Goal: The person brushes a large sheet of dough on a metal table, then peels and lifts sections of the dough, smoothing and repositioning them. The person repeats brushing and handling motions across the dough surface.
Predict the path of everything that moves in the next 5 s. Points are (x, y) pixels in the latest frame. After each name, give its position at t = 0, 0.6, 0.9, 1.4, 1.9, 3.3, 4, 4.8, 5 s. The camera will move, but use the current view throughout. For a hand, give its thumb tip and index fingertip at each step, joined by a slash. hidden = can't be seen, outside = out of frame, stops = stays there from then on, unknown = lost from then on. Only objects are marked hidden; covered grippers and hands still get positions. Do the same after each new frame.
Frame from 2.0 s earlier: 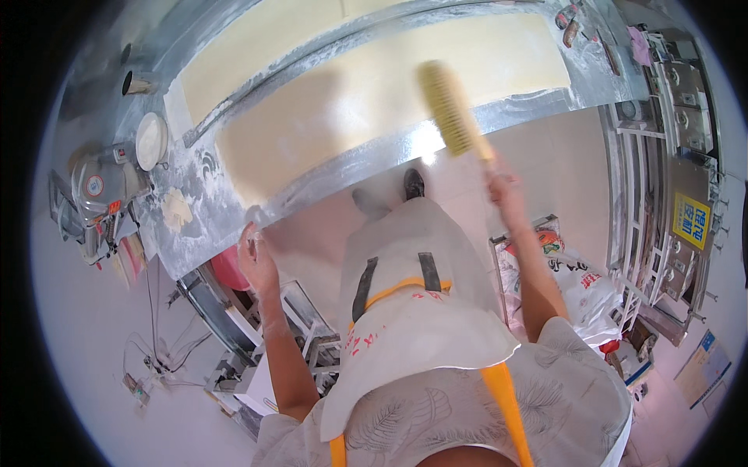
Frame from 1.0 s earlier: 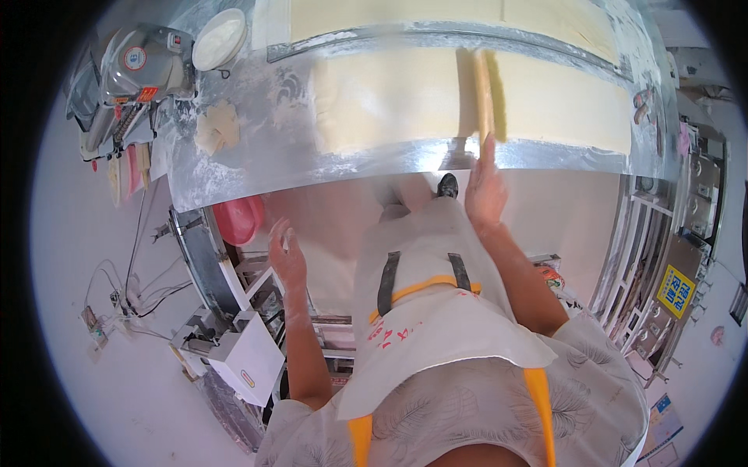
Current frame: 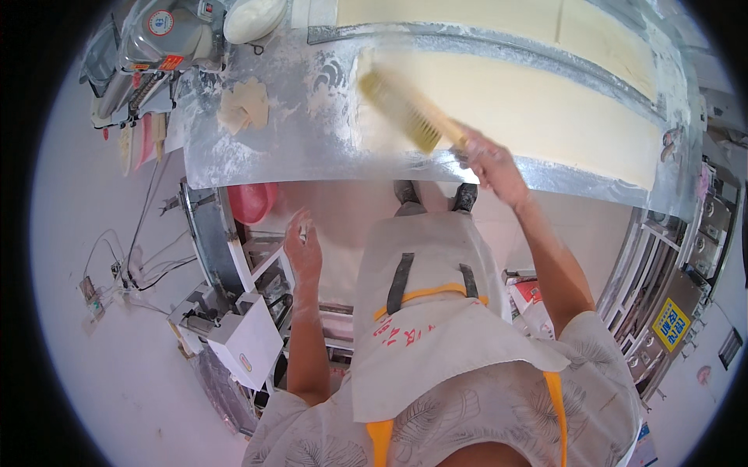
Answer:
wooden brush with yellow bristles: (409, 112) (489, 110) (555, 120) (564, 120) (635, 153) (673, 161) stops
long pale dough sheet: (503, 19) (503, 19) (503, 19) (503, 19) (503, 19) (524, 25) (520, 43) (515, 40) (512, 42)
left hand: (310, 221)/(306, 211) (331, 193)/(328, 179) (342, 169)/(341, 150) (470, 67)/(475, 51) (620, 79)/(624, 73) (639, 62)/(646, 60) (643, 38)/(646, 37) (643, 44)/(640, 44) (644, 49)/(640, 48)
right hand: (466, 149)/(457, 136) (510, 168)/(503, 151) (570, 177)/(563, 165) (595, 178)/(580, 178) (656, 203)/(642, 207) (645, 82)/(642, 77) (647, 81)/(642, 78) (652, 92)/(647, 98) (648, 94)/(645, 101)

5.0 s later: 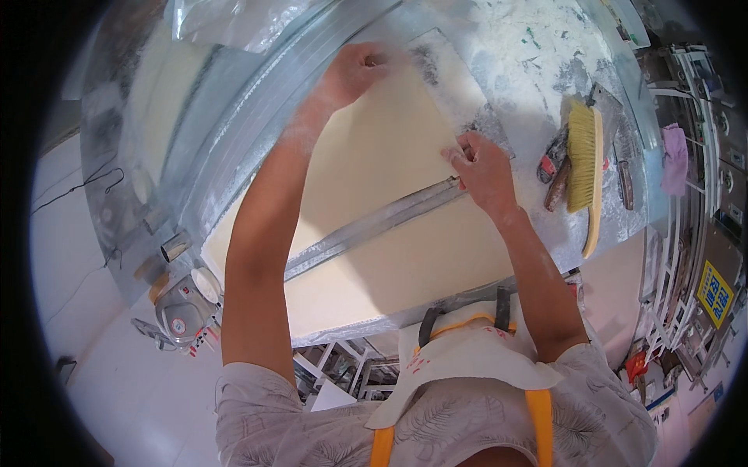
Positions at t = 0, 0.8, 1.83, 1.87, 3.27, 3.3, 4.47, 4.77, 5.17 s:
left hand: (397, 71)/(400, 67) (398, 137)/(393, 117) (412, 279)/(404, 267) (408, 282)/(401, 270) (372, 330)/(372, 324) (372, 331)/(371, 325) (344, 314)/(343, 306) (323, 319)/(321, 311) (297, 325)/(294, 318)
right hand: (446, 152)/(456, 158) (484, 17)/outside (300, 123)/(308, 117) (293, 129)/(300, 122) (490, 6)/outside (486, 3)/outside (310, 184)/(310, 184) (284, 218)/(281, 205) (362, 215)/(363, 189)

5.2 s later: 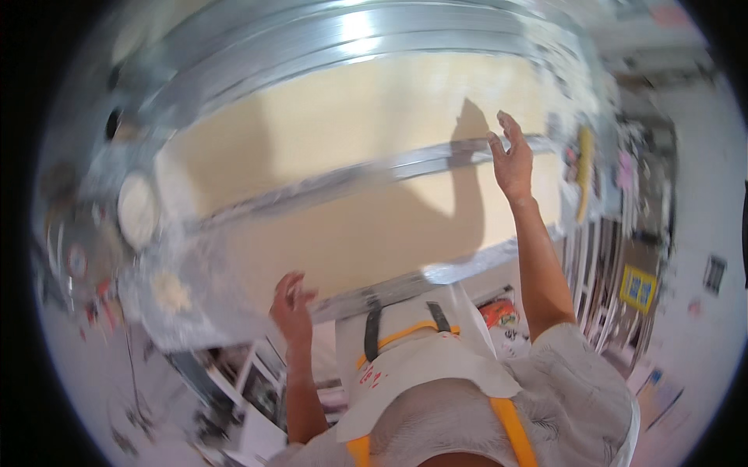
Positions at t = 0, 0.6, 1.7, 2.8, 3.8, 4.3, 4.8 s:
wooden brush with yellow bristles: (584, 167) (586, 169) (485, 106) (252, 151) (206, 170) (246, 148) (253, 169)
left hand: (299, 284)/(296, 272) (336, 281)/(332, 268) (328, 295)/(325, 284) (301, 298)/(301, 287) (272, 319)/(270, 310) (272, 311)/(271, 302) (271, 298)/(271, 288)
right hand: (496, 136)/(507, 117) (579, 199)/(585, 196) (505, 136)/(493, 128) (286, 202)/(273, 164) (243, 182)/(247, 177) (291, 164)/(286, 158) (300, 225)/(305, 197)

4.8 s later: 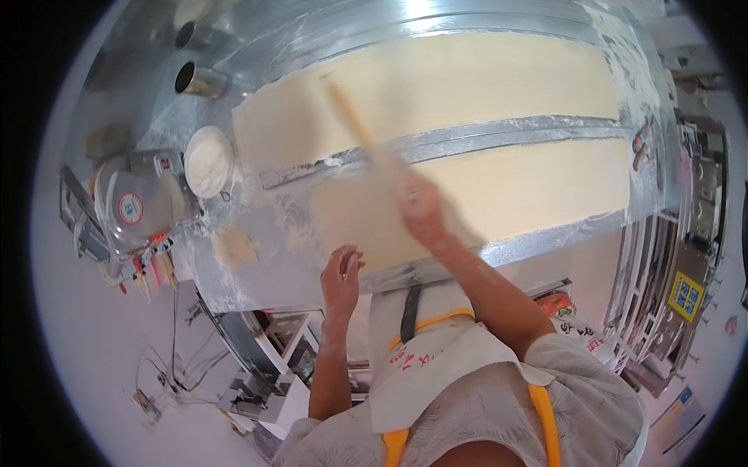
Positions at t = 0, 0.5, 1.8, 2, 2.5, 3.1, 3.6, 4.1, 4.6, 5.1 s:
wooden brush with yellow bristles: (353, 120) (593, 110) (649, 130) stops
long pale dough sheet: (430, 85) (430, 85) (486, 88) (492, 88) (500, 85) (517, 79) (531, 78) (546, 76) (561, 72) (566, 64)
left hand: (353, 258)/(354, 249) (378, 224)/(381, 216) (602, 118)/(608, 108) (604, 112)/(607, 104) (601, 97)/(596, 92) (601, 104)/(598, 92) (602, 101)/(596, 93) (603, 101)/(596, 93) (600, 93)/(595, 92) (585, 74)/(582, 73)
right hand: (401, 178)/(405, 152) (613, 152)/(602, 142) (611, 114)/(613, 112) (613, 109)/(613, 106) (612, 105)/(612, 101) (614, 100)/(614, 100) (613, 102)/(612, 100) (612, 104)/(612, 101) (617, 108)/(617, 105) (620, 112)/(619, 110)

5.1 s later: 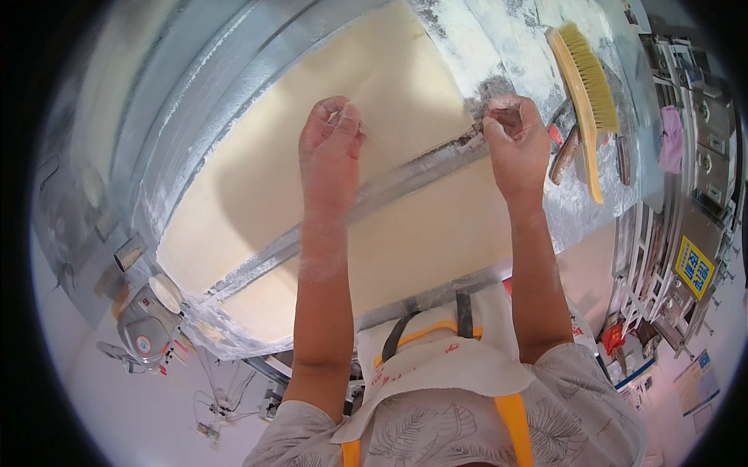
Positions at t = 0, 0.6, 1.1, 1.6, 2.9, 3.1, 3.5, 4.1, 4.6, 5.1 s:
long pale dough sheet: (292, 138) (289, 146) (280, 160) (256, 204) (214, 344) (230, 342) (327, 311) (347, 290) (348, 281) (349, 279)
left hand: (352, 109)/(352, 104) (432, 129)/(430, 117) (442, 132)/(438, 122) (228, 174)/(228, 162) (218, 426)/(209, 416) (217, 411)/(208, 400) (220, 362)/(216, 353) (212, 335)/(210, 326) (217, 330)/(215, 320) (217, 322)/(213, 312)
right hand: (483, 113)/(487, 105) (416, 21)/(419, 26) (411, 58)/(417, 56) (228, 160)/(224, 131) (206, 286)/(201, 278) (276, 272)/(267, 254) (444, 242)/(439, 222) (514, 223)/(514, 207) (519, 211)/(518, 198) (523, 204)/(525, 193)

